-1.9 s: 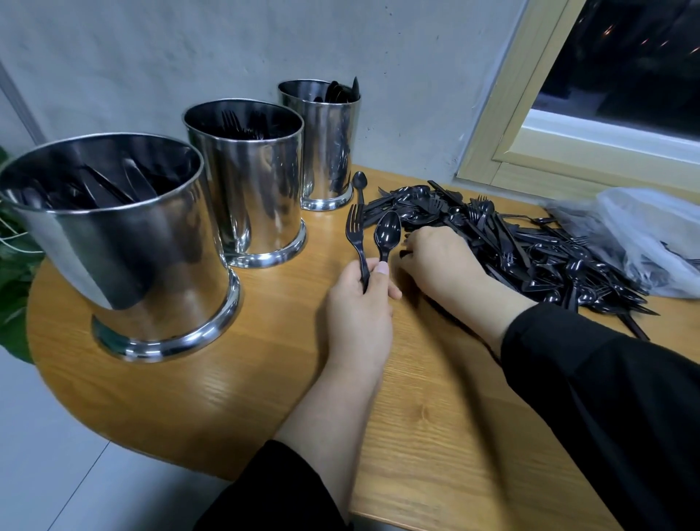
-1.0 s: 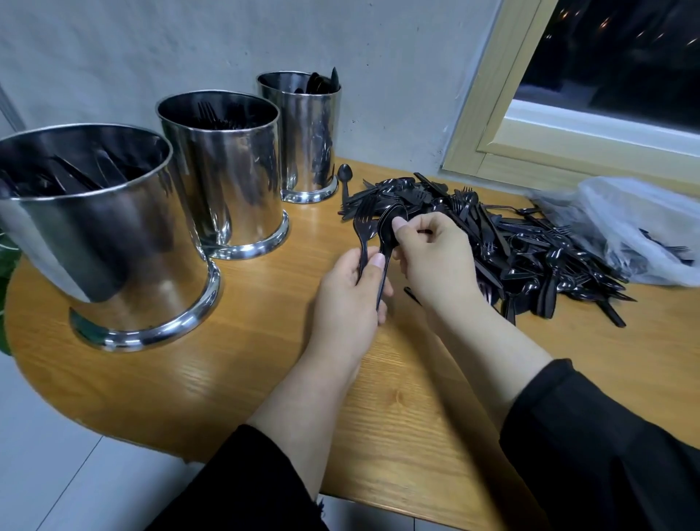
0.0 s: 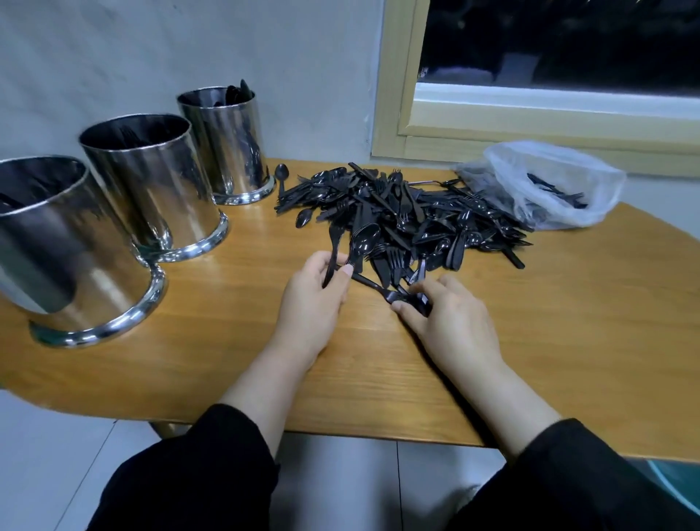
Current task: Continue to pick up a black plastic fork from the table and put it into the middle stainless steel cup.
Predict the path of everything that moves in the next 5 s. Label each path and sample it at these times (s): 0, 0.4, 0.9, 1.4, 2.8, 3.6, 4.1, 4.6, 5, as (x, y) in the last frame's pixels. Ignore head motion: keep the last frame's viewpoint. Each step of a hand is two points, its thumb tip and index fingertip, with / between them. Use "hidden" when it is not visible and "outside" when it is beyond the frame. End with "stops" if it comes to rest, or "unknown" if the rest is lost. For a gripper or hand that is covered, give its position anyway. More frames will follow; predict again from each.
bunch of black plastic forks: (334, 245) (320, 242) (368, 271) (379, 284) (325, 237) (343, 248) (318, 240) (325, 242) (327, 242)
bunch of black plastic spoons: (364, 245) (348, 230) (397, 273) (411, 285) (356, 240) (352, 237) (349, 235) (357, 242) (358, 242)
black plastic fork: (380, 289) (372, 302) (383, 295) (386, 296) hidden hidden hidden hidden hidden
black plastic fork: hidden hidden hidden hidden (401, 220) (354, 227) hidden hidden hidden
left hand: (347, 262)/(352, 259) (332, 253)/(342, 245) (371, 284)/(382, 279) (387, 301)/(387, 303) (334, 253)/(341, 271) (352, 260)/(356, 274) (328, 248)/(334, 268) (335, 250)/(335, 276) (336, 250)/(338, 274)
right hand: (394, 301)/(410, 293) (411, 301)/(417, 302) (422, 281)/(423, 278) (416, 284)/(419, 278) (434, 199)/(421, 187) (380, 192)/(363, 189) (439, 245)/(434, 239) (415, 243)/(399, 228) (421, 260)/(405, 249)

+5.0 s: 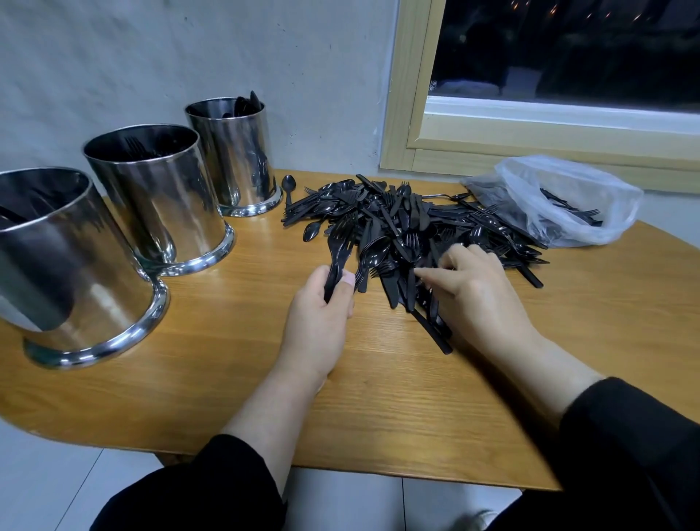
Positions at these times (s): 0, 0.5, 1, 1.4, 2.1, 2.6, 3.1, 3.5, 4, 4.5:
bunch of black plastic forks: (338, 259) (340, 259) (353, 263) (342, 263) (392, 262) (360, 210) (352, 217) (340, 210) (378, 227) (385, 227)
bunch of black plastic spoons: (371, 261) (373, 262) (389, 260) (376, 257) (415, 249) (386, 205) (377, 212) (362, 204) (410, 223) (420, 237)
black plastic spoon: hidden (431, 304) (449, 281) (417, 282) (418, 275) hidden hidden hidden hidden hidden
black plastic spoon: hidden hidden hidden hidden hidden hidden hidden (454, 241) (402, 244) (405, 251)
left hand: (348, 269)/(350, 294) (349, 273)/(355, 292) (372, 282)/(380, 292) (364, 277)/(374, 296) (414, 285)/(421, 292) (378, 231)/(378, 248) (364, 234)/(363, 251) (354, 226)/(357, 244) (390, 243)/(390, 262) (395, 245)/(406, 254)
right hand: (435, 279)/(419, 268) (456, 321)/(451, 319) (483, 309)/(479, 304) (445, 326)/(439, 315) (420, 344)/(418, 332) (453, 236)/(451, 224) (436, 244)/(434, 226) (462, 222)/(447, 211) (431, 225)/(427, 201) (426, 229)/(424, 225)

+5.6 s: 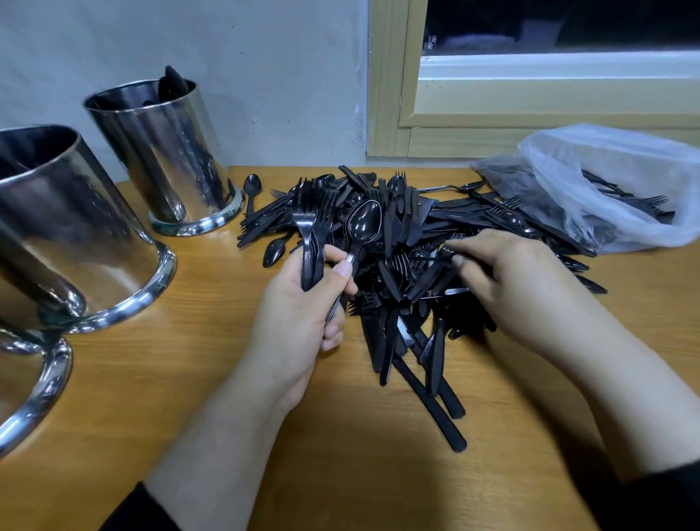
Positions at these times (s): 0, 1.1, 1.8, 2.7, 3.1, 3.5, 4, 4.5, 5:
bunch of black plastic forks: (313, 239) (367, 263) (309, 237) (354, 255) (374, 262) (338, 245) (341, 246) (330, 241) (348, 250)
bunch of black plastic spoons: (360, 232) hidden (362, 231) hidden hidden (396, 251) (399, 250) (385, 245) hidden
black plastic fork: (429, 276) (407, 281) hidden hidden hidden hidden hidden hidden hidden
black plastic fork: hidden hidden (396, 315) (394, 294) (395, 264) hidden hidden hidden hidden
black plastic fork: hidden hidden hidden hidden hidden hidden (461, 220) (470, 192) (428, 242)
left hand: (343, 264)/(348, 263) (412, 306)/(400, 296) (339, 266)/(347, 264) (379, 282)/(385, 286) (398, 301)/(397, 309) (366, 280)/(370, 293) (367, 280)/(371, 291) (356, 275)/(362, 284) (367, 285)/(371, 288)
right hand: (455, 257)/(441, 237) (415, 238)/(433, 250) (403, 272)/(407, 244) (446, 228)/(447, 225) (440, 229)/(430, 230) (475, 238)/(479, 218) (482, 262)/(455, 248) (499, 217)/(479, 200) (474, 221)/(457, 203)

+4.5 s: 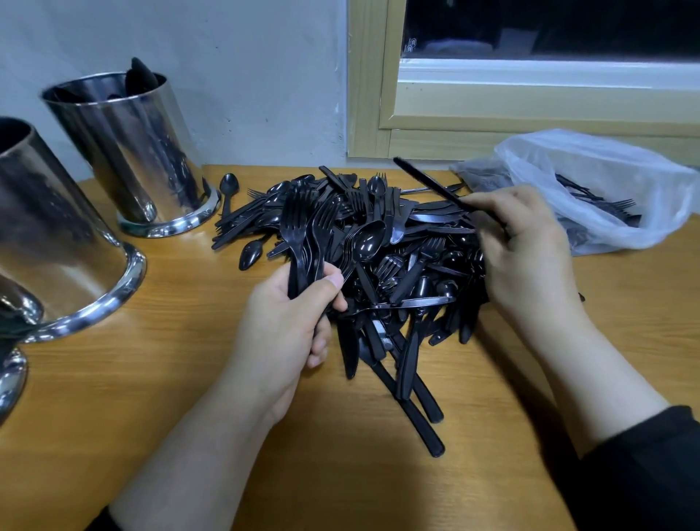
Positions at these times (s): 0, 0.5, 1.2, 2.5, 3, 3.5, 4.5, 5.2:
bunch of black plastic forks: (306, 243) (325, 253) (352, 274) (377, 249) (374, 246) (371, 244) (410, 259) (391, 251)
bunch of black plastic spoons: (363, 247) hidden hidden (437, 254) (433, 252) (429, 253) (463, 281) (447, 260)
black plastic fork: (448, 195) (406, 244) (382, 277) hidden hidden hidden hidden hidden
black plastic spoon: hidden hidden hidden hidden (482, 332) (479, 326) (482, 268) hidden
left hand: (333, 278)/(340, 287) (345, 288)/(349, 291) (375, 311)/(369, 308) (413, 301)/(418, 278) (401, 300)/(414, 284) (395, 300)/(407, 280) (438, 303)/(442, 300) (415, 297)/(418, 287)
right hand: (476, 220)/(457, 202) (451, 223)/(433, 206) (419, 234)/(405, 197) (512, 295)/(495, 271) (504, 272)/(496, 268) (501, 304)/(511, 301) (482, 256)/(482, 248) (495, 301)/(511, 304)

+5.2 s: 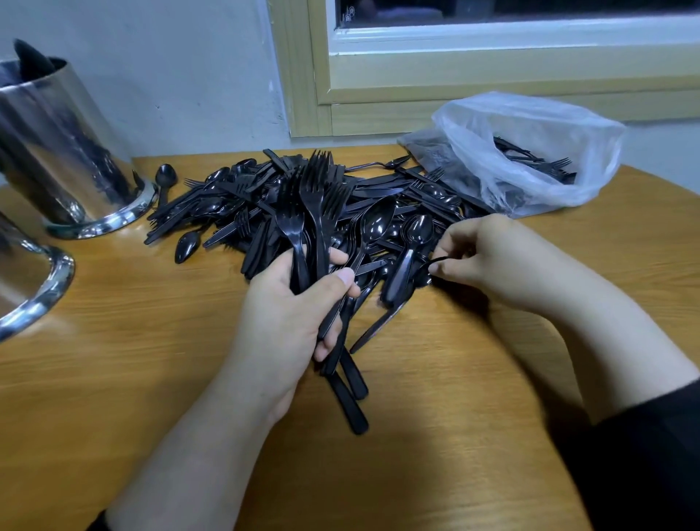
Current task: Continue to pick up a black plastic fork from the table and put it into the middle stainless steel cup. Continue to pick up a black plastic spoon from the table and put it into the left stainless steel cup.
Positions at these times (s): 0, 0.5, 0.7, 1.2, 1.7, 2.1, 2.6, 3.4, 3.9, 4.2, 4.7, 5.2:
bunch of black plastic forks: (311, 228) (318, 228) (316, 226) (330, 239) (333, 241) (307, 257) (196, 262) outside outside outside outside outside
bunch of black plastic spoons: (369, 232) (378, 234) (374, 237) (381, 256) (382, 254) (361, 280) (257, 272) outside outside outside outside (3, 74)
black plastic spoon: (394, 307) (377, 258) (383, 273) (372, 285) hidden hidden hidden hidden hidden hidden hidden hidden
black plastic spoon: hidden hidden (376, 289) (447, 337) (447, 337) (453, 340) (294, 410) hidden hidden hidden hidden hidden
left hand: (340, 273)/(342, 262) (349, 273)/(350, 261) (350, 274)/(351, 262) (367, 286)/(362, 270) (362, 288)/(361, 273) (343, 316)/(339, 301) (205, 380)/(193, 346) outside outside unknown
right hand: (430, 270)/(446, 271) (424, 212)/(430, 219) (429, 220)/(435, 228) (402, 239)/(410, 247) (480, 275)/(508, 292) (482, 340)/(494, 334) (338, 349)/(317, 300) outside outside outside outside outside

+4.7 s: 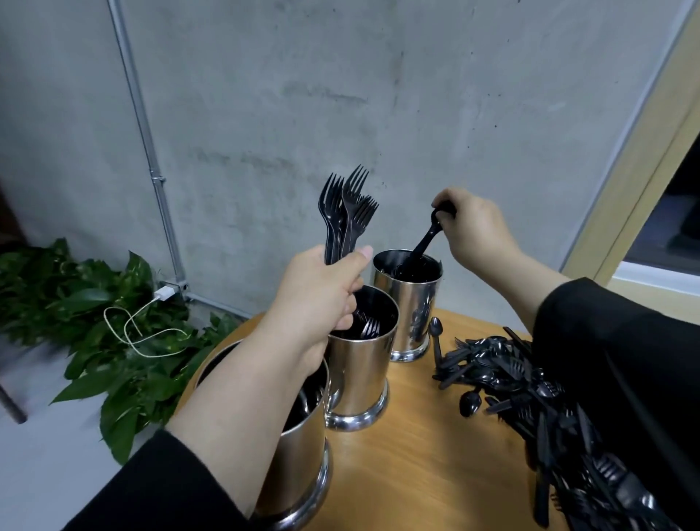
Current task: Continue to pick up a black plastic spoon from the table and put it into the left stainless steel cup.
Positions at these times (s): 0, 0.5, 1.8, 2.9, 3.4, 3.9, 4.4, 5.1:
bunch of black plastic forks: (342, 228) (350, 240) (387, 308) (387, 308) (387, 308) hidden hidden hidden
bunch of black plastic spoons: (428, 238) (404, 261) stops
black plastic spoon: hidden hidden hidden outside outside (670, 489) (649, 468) (663, 478)
black plastic spoon: hidden hidden hidden hidden hidden hidden outside (649, 505)
left hand: (367, 249)/(357, 260) (375, 265)/(367, 273) (377, 268)/(388, 251) (598, 522)/(572, 495) (594, 517)/(577, 497) outside (659, 488)/(696, 506) (689, 499)/outside
right hand: (448, 213)/(436, 208) (423, 263)/(423, 227) (419, 261)/(424, 250) outside outside outside outside outside

